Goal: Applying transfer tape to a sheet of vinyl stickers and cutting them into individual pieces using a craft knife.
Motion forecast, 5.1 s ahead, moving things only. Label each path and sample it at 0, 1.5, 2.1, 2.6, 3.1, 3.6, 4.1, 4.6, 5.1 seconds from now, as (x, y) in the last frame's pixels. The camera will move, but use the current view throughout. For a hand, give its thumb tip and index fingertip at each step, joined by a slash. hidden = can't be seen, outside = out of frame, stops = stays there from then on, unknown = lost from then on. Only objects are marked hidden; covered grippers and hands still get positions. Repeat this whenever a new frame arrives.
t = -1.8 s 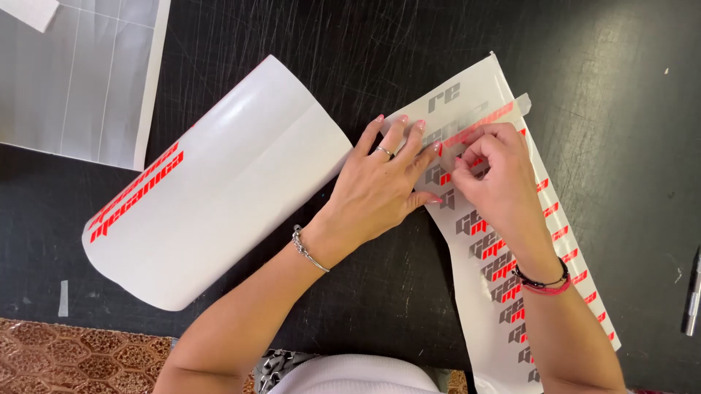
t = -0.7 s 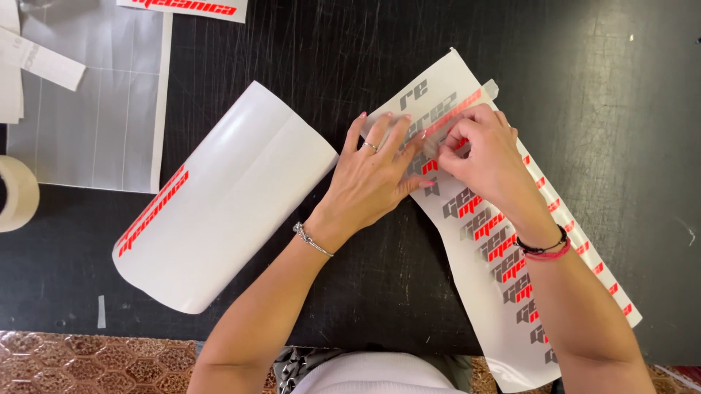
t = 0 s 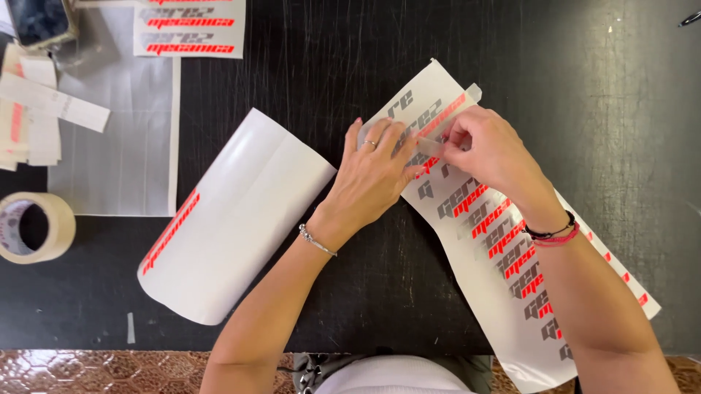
strip of translucent transfer tape: (441, 120) (443, 115) (443, 115) (446, 114) (449, 114) (452, 114) (454, 111) stops
left hand: (426, 169)/(415, 135) (427, 169)/(424, 132) (427, 164)/(426, 129) (428, 164)/(426, 128) (442, 170)/(432, 125) (440, 168)/(432, 124) (447, 155)/(427, 126) (440, 151)/(423, 126) (442, 148)/(443, 114)
right hand: (443, 153)/(457, 153) (428, 143)/(436, 139) (436, 143)/(450, 130) (451, 127)/(472, 113) (450, 126)/(472, 111) (458, 124)/(478, 107) (460, 124)/(479, 107) (467, 118)/(489, 104) (473, 114)/(495, 102)

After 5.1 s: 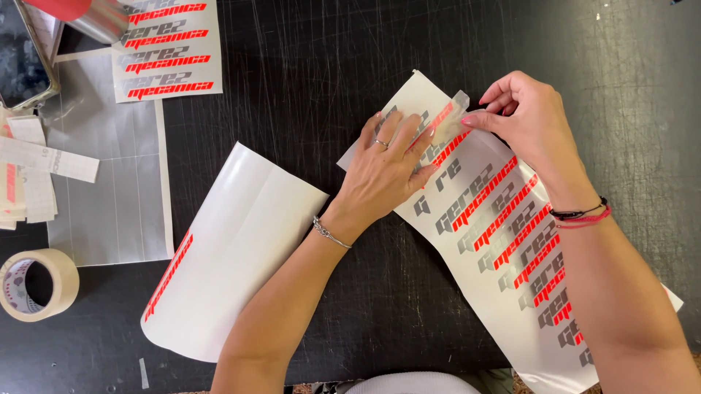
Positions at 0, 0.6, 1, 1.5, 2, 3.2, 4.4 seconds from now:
long white sheet of grey and red logo stickers: (494, 231) (494, 231) (495, 231) (495, 232) (496, 232) (499, 237) (495, 216)
strip of translucent transfer tape: (448, 120) (454, 120) (456, 119) (471, 112) (478, 108) (492, 101) (519, 80)
left hand: (434, 161)/(431, 127) (433, 162)/(428, 132) (443, 165)/(432, 125) (441, 164)/(432, 125) (458, 162)/(449, 107) (452, 153)/(446, 107) (451, 152)/(443, 107)
right hand: (462, 122)/(484, 107) (476, 111)/(499, 99) (476, 113)/(496, 99) (495, 100)/(515, 88) (492, 102)/(512, 87) (519, 89)/(535, 71) (564, 66)/(578, 51)

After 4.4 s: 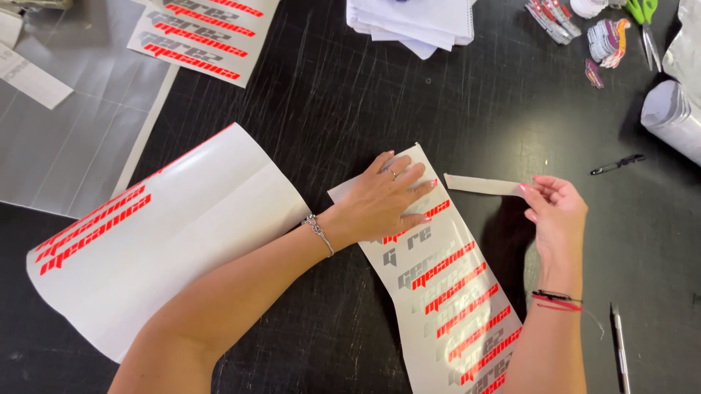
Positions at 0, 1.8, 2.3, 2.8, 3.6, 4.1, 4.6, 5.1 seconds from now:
long white sheet of grey and red logo stickers: (446, 290) (455, 304) (424, 264) (404, 231) (399, 258) stops
strip of translucent transfer tape: (489, 186) hidden (596, 333) (578, 277) (417, 322) (364, 337) (357, 358) (360, 374)
left hand: (427, 221)/(431, 182) outside/(423, 370) (386, 333)/(374, 320) (345, 353)/(371, 269) (414, 383)/(416, 336) (361, 336)/(356, 330) (352, 361)/(342, 361) (346, 369)/(350, 380)

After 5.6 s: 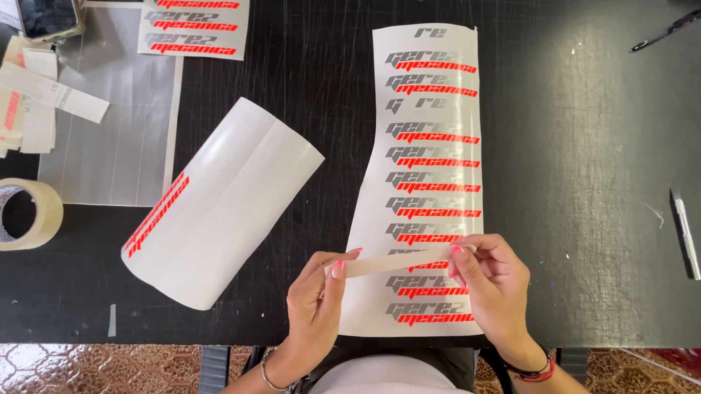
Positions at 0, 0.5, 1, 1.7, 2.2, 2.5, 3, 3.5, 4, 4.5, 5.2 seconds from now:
curled white sheet with red lettering: (223, 202) (223, 202) (223, 202) (223, 202) (223, 202) (223, 202) (223, 202) (223, 202) (223, 202) (223, 202) (245, 231)
strip of translucent transfer tape: (396, 262) (413, 220) (426, 169) (427, 159) (426, 158) (428, 159) (428, 159) (427, 159) (428, 159) (289, 193) (215, 236)
left hand: (339, 267)/(345, 298) (348, 220)/(356, 204) (382, 179)/(384, 160) (381, 165)/(379, 174) (377, 166)/(377, 177) (377, 167)/(378, 176) (379, 166)/(375, 179) (379, 166)/(376, 178) (382, 167)/(380, 176) (209, 237)/(207, 229) (178, 274)/(176, 280)
right hand: (460, 251)/(457, 250) (487, 218)/(485, 214) (465, 147)/(469, 153) (470, 134)/(477, 141) (469, 133)/(479, 141) (469, 132)/(479, 142) (469, 134)/(478, 142) (466, 132)/(477, 141) (470, 136)/(477, 143) (352, 141)/(365, 137) (237, 197)/(254, 191)

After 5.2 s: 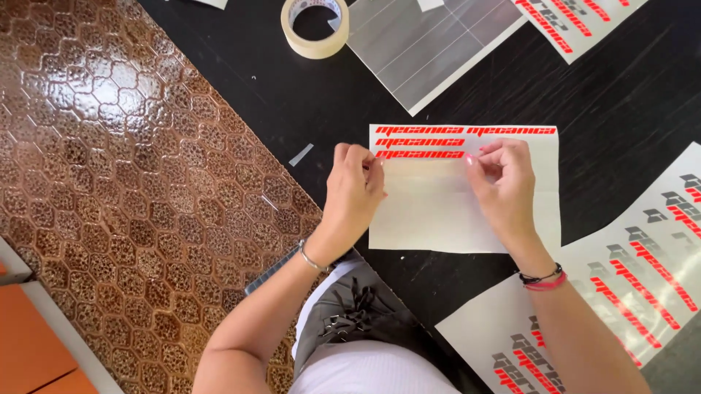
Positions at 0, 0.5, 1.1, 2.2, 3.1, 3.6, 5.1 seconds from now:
curled white sheet with red lettering: (463, 188) (464, 189) (474, 193) (460, 211) (456, 211) (455, 211) (447, 210)
strip of translucent transfer tape: (425, 166) (423, 157) (543, 124) (496, 162) (496, 156) (494, 156) (500, 156)
left hand: (379, 166)/(370, 168) (373, 153)/(371, 162) (495, 102)/(476, 113) (450, 153)/(438, 155) (451, 152)/(433, 154) (451, 149)/(432, 152) (444, 152)/(427, 154)
right hand: (468, 156)/(481, 163) (465, 151)/(478, 159) (604, 113)/(604, 127) (544, 156)/(551, 158) (549, 150)/(553, 157) (545, 147)/(552, 155) (486, 172)/(485, 147)

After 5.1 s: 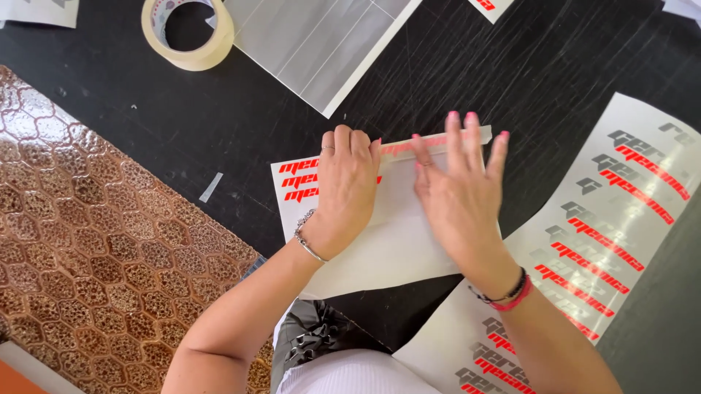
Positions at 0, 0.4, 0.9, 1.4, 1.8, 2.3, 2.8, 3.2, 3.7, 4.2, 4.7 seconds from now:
left hand: (377, 148)/(360, 152) (375, 150)/(359, 151) (373, 139)/(366, 155) (372, 140)/(365, 152) (374, 140)/(365, 151) (374, 140)/(365, 154) (372, 144)/(366, 153) (374, 144)/(365, 154) (372, 144)/(364, 153) (380, 144)/(374, 151) (385, 148)/(385, 151)
right hand: (421, 166)/(415, 138) (476, 159)/(474, 131) (392, 183)/(383, 149) (502, 117)/(478, 117) (491, 127)/(506, 170) (469, 139)/(491, 153) (411, 147)/(426, 156) (384, 154)/(396, 161) (480, 136)/(492, 149) (485, 135)/(497, 148) (444, 141)/(456, 152)

